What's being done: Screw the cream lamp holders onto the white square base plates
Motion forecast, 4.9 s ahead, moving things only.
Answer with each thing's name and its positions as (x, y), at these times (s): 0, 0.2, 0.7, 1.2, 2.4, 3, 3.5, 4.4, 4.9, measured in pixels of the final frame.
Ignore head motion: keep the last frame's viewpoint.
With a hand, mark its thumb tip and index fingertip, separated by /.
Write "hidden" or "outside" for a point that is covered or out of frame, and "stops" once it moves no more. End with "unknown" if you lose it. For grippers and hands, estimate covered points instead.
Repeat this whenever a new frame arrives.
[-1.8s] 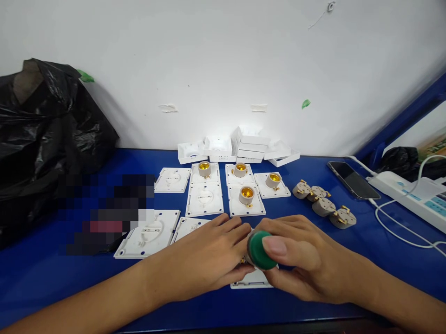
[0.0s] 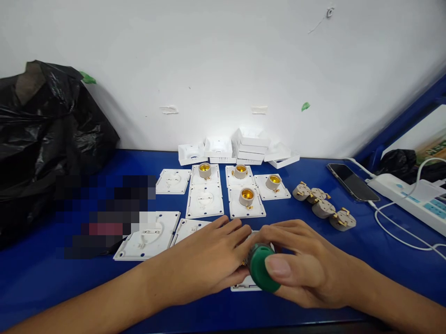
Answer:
green and black screwdriver: (262, 266) (261, 266) (261, 270) (261, 275) (257, 289) (267, 244) (290, 233) (292, 232) (306, 249)
white square base plate: (245, 279) (245, 279) (244, 280) (243, 281) (267, 266) (257, 275) (259, 270) stops
left hand: (258, 265)/(258, 248) (258, 267)/(257, 248) (254, 267)/(257, 247) (251, 267)/(255, 248) (250, 270)/(253, 254) (256, 269)/(252, 256) (255, 275)/(248, 261) (258, 276)/(256, 251) (259, 276)/(252, 256)
right hand: (262, 270)/(252, 256) (263, 273)/(255, 254) (265, 272)/(242, 266) (263, 273)/(264, 278) (257, 267)/(252, 269) (265, 253)/(273, 226) (267, 236)/(313, 226) (290, 240)/(323, 217) (303, 256)/(348, 244)

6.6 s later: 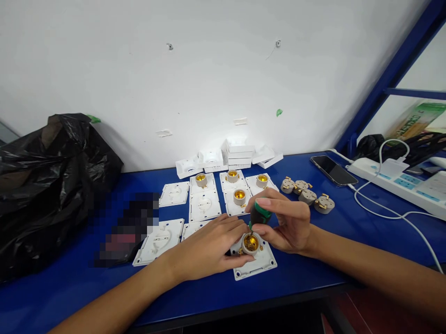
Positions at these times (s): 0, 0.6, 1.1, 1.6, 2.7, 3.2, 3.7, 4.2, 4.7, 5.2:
green and black screwdriver: (259, 214) (258, 221) (255, 216) (255, 220) (249, 224) (248, 224) (248, 225) (246, 224) (237, 222) (236, 221)
left hand: (253, 261)/(249, 245) (253, 261)/(243, 252) (253, 259)/(243, 252) (252, 260)/(240, 255) (249, 254)/(251, 250) (250, 256)/(248, 252) (248, 255)/(249, 250) (250, 256)/(244, 256) (248, 256)/(241, 259) (249, 258)/(245, 258)
right hand: (257, 232)/(262, 201) (252, 236)/(249, 209) (254, 232)/(255, 197) (247, 234)/(251, 206) (248, 240)/(240, 210) (247, 241)/(241, 211) (246, 242)/(239, 210) (246, 241)/(235, 210) (239, 239)/(224, 207) (239, 241)/(224, 209)

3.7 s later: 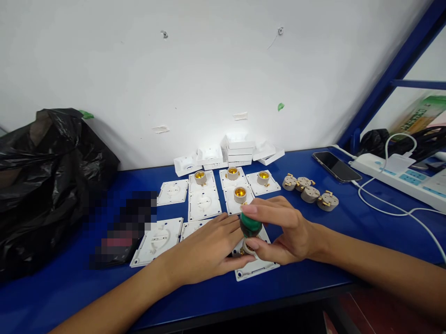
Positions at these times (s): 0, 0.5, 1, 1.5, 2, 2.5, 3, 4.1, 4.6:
green and black screwdriver: (250, 225) (248, 225) (238, 223) (237, 222) (237, 221) (235, 222) (235, 224) (235, 230) (232, 233)
left hand: (250, 256)/(250, 250) (251, 256)/(245, 256) (250, 256)/(242, 259) (251, 258)/(246, 258) (251, 258)/(248, 256) (252, 260)/(252, 252) (252, 259)/(252, 253) (253, 255)/(250, 251) (251, 254)/(253, 248)
right hand: (248, 243)/(241, 211) (248, 242)/(236, 211) (240, 240)/(224, 207) (240, 242)/(225, 209) (239, 241)/(221, 206) (238, 243)/(221, 207) (238, 245)/(219, 210) (239, 248)/(218, 220) (237, 249)/(215, 218)

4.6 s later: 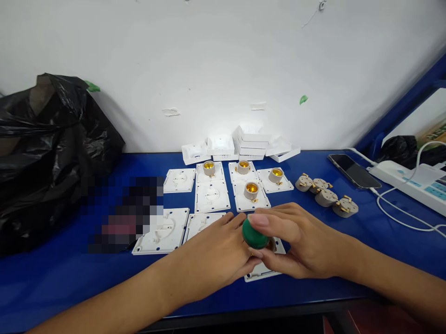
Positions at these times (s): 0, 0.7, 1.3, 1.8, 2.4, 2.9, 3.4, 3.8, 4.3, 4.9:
green and black screwdriver: (256, 233) (254, 240) (256, 242) (273, 232) (277, 210) (275, 227) (273, 233) (270, 233) (264, 238) (258, 242)
cream lamp holder with brass socket: (265, 249) hidden hidden (259, 250) (264, 246) (260, 248) (259, 250) (258, 250) (255, 252) hidden
white square base plate: (261, 269) (260, 270) (259, 271) (264, 266) (270, 261) (267, 265) (265, 267) (265, 267) (262, 268) (259, 270)
left hand: (265, 255)/(265, 248) (263, 256)/(259, 255) (265, 255)/(261, 251) (261, 258)/(254, 252) (265, 262)/(256, 249) (265, 260)/(247, 257) (267, 259)/(252, 254) (269, 258)/(257, 250) (267, 260)/(260, 252) (262, 259)/(260, 254)
right hand: (254, 250)/(246, 215) (256, 252)/(248, 224) (257, 252)/(251, 227) (266, 242)/(275, 213) (268, 230)/(282, 186) (266, 243)/(283, 212) (265, 247)/(274, 220) (264, 246)/(269, 220) (261, 247)/(266, 225) (257, 251)/(255, 229)

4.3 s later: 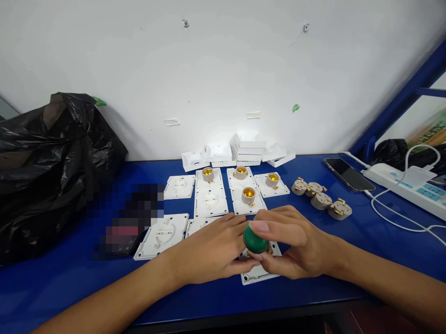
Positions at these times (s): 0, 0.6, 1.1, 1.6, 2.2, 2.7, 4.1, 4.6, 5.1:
green and black screwdriver: (256, 239) (250, 243) (244, 246) (218, 266) (237, 229) (265, 205) (295, 210) (299, 215) (304, 221)
cream lamp holder with brass socket: (252, 255) hidden hidden (256, 255) (255, 251) (260, 246) (259, 249) (263, 253) (260, 249)
white square base plate: (259, 271) (256, 273) (255, 274) (251, 276) (263, 266) (265, 260) stops
left hand: (263, 263)/(257, 255) (258, 262)/(257, 257) (260, 263)/(257, 255) (258, 263)/(267, 250) (258, 264)/(254, 258) (260, 261)/(263, 237) (259, 262)/(257, 247) (262, 260)/(256, 250) (261, 260)/(255, 251)
right hand: (255, 249)/(252, 225) (251, 253)/(242, 228) (251, 256)/(237, 232) (243, 266)/(223, 243) (246, 245)/(243, 233) (256, 226)/(260, 218) (273, 222)/(300, 189) unknown

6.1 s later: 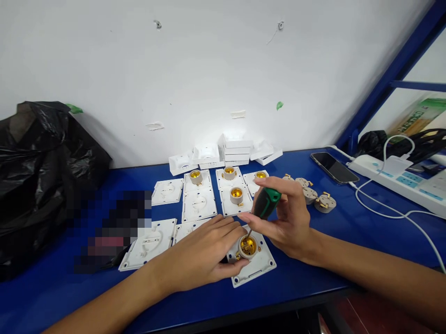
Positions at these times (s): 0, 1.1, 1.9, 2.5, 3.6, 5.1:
green and black screwdriver: (263, 206) (260, 217) (256, 222) (258, 220) (253, 214) (277, 182)
right hand: (243, 216)/(256, 183) (244, 231)/(243, 194) (242, 235)/(242, 206) (244, 235)/(252, 197) (244, 226)/(247, 195) (267, 184)/(268, 160)

